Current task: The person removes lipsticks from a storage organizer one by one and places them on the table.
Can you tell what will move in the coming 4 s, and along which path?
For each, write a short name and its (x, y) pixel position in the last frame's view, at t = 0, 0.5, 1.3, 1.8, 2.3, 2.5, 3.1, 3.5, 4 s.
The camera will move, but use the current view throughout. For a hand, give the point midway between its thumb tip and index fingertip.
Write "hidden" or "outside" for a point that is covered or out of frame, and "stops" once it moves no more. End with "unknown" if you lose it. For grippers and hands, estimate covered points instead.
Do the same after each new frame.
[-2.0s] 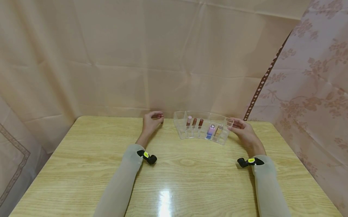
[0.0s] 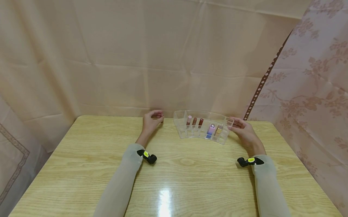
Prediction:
left hand: (164, 115) (164, 114) (165, 110) (168, 109) (171, 110) (172, 110) (181, 110) (186, 111) (191, 115)

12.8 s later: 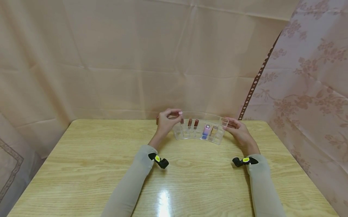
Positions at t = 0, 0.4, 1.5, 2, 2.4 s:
pink-capped lipstick: (182, 118) (181, 118) (179, 118) (176, 116) (172, 114)
left hand: (182, 114) (182, 113) (180, 113) (177, 112) (173, 109)

